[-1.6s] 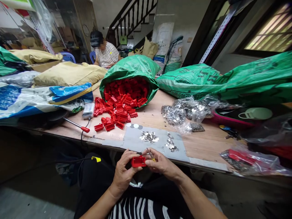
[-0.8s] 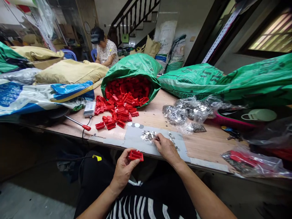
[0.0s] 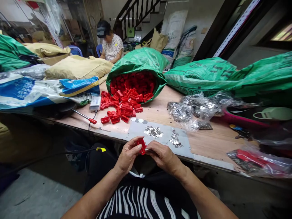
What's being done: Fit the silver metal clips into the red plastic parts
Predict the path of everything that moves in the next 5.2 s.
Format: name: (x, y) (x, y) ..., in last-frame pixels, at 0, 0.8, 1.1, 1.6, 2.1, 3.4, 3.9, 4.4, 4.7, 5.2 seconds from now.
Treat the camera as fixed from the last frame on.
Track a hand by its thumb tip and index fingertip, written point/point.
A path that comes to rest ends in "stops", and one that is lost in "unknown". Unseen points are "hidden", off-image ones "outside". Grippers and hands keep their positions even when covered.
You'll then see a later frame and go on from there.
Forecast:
red plastic part: (141, 146) (145, 147) (137, 139) (138, 138) (138, 139) (141, 147) (141, 154) hidden hidden hidden
red plastic part: (125, 119) (125, 119) (125, 119) (125, 119) (125, 119) (125, 119) (125, 119) (125, 119) (125, 119) (131, 144)
small yellow-handled screwdriver: hidden (155, 147) (151, 141) (145, 143) (144, 143) hidden hidden hidden hidden hidden
left hand: (142, 146)/(142, 137) (147, 151)/(147, 139) (140, 143)/(142, 136) (140, 143)/(142, 134) (140, 143)/(143, 135) (138, 142)/(141, 142) (140, 150)/(138, 154) (131, 157)/(130, 150) (131, 156)/(131, 151) (131, 151)/(135, 146)
right hand: (148, 152)/(146, 154) (147, 150)/(150, 147) (150, 143)/(146, 139) (147, 143)/(144, 142) (146, 143)/(144, 144) (148, 149)/(143, 142) (149, 144)/(143, 143) (136, 130)/(132, 126) (130, 123)/(126, 121) (135, 147)/(132, 146)

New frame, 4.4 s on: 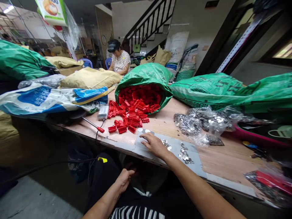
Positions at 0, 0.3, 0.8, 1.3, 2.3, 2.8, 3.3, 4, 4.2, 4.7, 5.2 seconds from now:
red plastic part: (132, 129) (131, 129) (138, 157) (148, 174) (151, 175) (153, 172) (154, 166) (155, 168) (155, 169) (159, 172) (157, 174)
small yellow-handled screwdriver: hidden hidden hidden hidden hidden hidden (181, 165) (174, 165) (169, 165) (169, 165) (168, 169)
left hand: (137, 171)/(134, 162) (136, 170)/(136, 164) (138, 164)/(142, 159) (151, 176)/(149, 168) (153, 178)/(151, 168) (154, 177)/(148, 167) (156, 171)/(154, 159) (155, 172)/(155, 162) (156, 172)/(156, 163) (160, 173)/(162, 165) (160, 178)/(160, 168)
right hand: (143, 141)/(139, 137) (137, 133)/(132, 132) (143, 160)/(140, 159) (182, 165)/(179, 163) (195, 161)/(192, 160) (196, 163)/(194, 162) (176, 166)/(175, 165) (164, 164)/(163, 165) (161, 166)/(164, 168) (161, 167)/(166, 168) (162, 172)/(164, 170)

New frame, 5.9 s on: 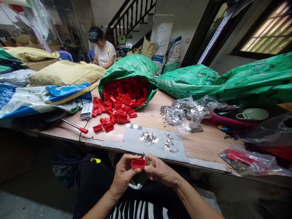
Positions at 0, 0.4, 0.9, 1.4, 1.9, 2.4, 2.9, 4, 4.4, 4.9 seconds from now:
red plastic part: (138, 164) (133, 158) (133, 154) (135, 154) (136, 156) (136, 154) (130, 146) (131, 146) (129, 147) (133, 156)
small yellow-handled screwdriver: (149, 162) (154, 140) (157, 140) (147, 153) (147, 156) (147, 152) (144, 148) (137, 150) (142, 149) hidden
left hand: (140, 168)/(137, 159) (135, 161)/(131, 152) (133, 156)/(130, 144) (136, 155)/(134, 142) (138, 157)/(137, 144) (138, 158)/(136, 145) (135, 150)/(133, 141) (135, 150)/(137, 142) (135, 152)/(133, 144) (130, 149)/(132, 151)
right hand: (145, 166)/(146, 163) (153, 141)/(152, 141) (152, 140)/(153, 140) (143, 155)/(141, 156) (141, 162)/(143, 162) (141, 159)/(144, 155) (142, 149)/(138, 147) (140, 150)/(137, 151) (144, 152)/(140, 150) (140, 159)/(134, 150)

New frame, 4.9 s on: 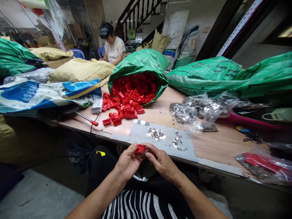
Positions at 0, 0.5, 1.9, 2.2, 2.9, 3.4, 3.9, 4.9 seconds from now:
red plastic part: hidden hidden (138, 150) (144, 159) (144, 153) (145, 154) (148, 159) (150, 163)
small yellow-handled screwdriver: hidden hidden hidden hidden hidden (189, 146) (159, 151) (159, 154)
left hand: (137, 143)/(139, 145) (138, 147)/(138, 150) (138, 155)/(139, 147) (146, 163)/(145, 151) (142, 152)/(145, 146) (142, 151)/(145, 146) (146, 153)/(148, 150) (149, 155)/(152, 154)
right hand: (146, 154)/(141, 145) (147, 148)/(141, 147) (143, 156)/(137, 150) (154, 172)/(147, 163) (183, 149)/(182, 150) (184, 146)/(181, 146) (155, 152)/(153, 153) (155, 158)/(153, 160)

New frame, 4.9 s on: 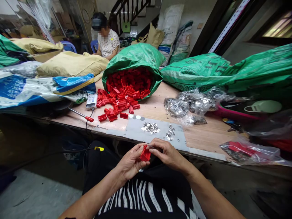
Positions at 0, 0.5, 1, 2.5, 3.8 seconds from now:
red plastic part: (145, 154) (146, 158) (146, 147) (140, 144) (143, 143)
left hand: (144, 147)/(147, 145) (145, 149)/(147, 148) (149, 153)/(147, 141) (140, 145)/(138, 135) (141, 143)/(143, 134)
right hand: (150, 149)/(148, 151) (148, 150)/(152, 149) (151, 143)/(155, 144) (154, 133)/(154, 133) (146, 149)/(150, 146)

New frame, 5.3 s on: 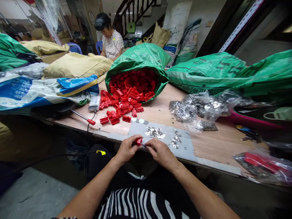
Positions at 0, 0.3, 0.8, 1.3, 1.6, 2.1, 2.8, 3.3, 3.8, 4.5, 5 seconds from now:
red plastic part: (139, 141) (138, 142) (136, 144) (141, 151) (143, 153) (135, 155) hidden hidden hidden hidden hidden
red plastic part: (126, 119) (126, 119) (126, 119) (126, 119) (126, 119) (126, 119) (127, 118) (133, 152) (144, 162) (145, 156) (145, 159)
small yellow-handled screwdriver: (145, 145) (143, 145) (151, 146) hidden hidden hidden hidden hidden (187, 144) (191, 143) (157, 155)
left hand: (141, 146)/(143, 137) (140, 146)/(143, 138) (140, 147)/(139, 140) (138, 146)/(141, 147) (140, 147)/(143, 148) (139, 160)/(137, 153) (131, 157)/(132, 152) (133, 152)/(134, 144) (143, 161)/(141, 153) (147, 160)/(142, 150) (148, 162)/(148, 150)
right hand: (148, 146)/(145, 146) (147, 146)/(144, 147) (152, 149)/(148, 146) (148, 155)/(142, 145) (150, 151)/(143, 148) (149, 144)/(144, 142) (132, 122)/(128, 120) (139, 155)/(135, 153) (181, 143)/(180, 143) (183, 141)/(182, 140) (155, 156)/(151, 156)

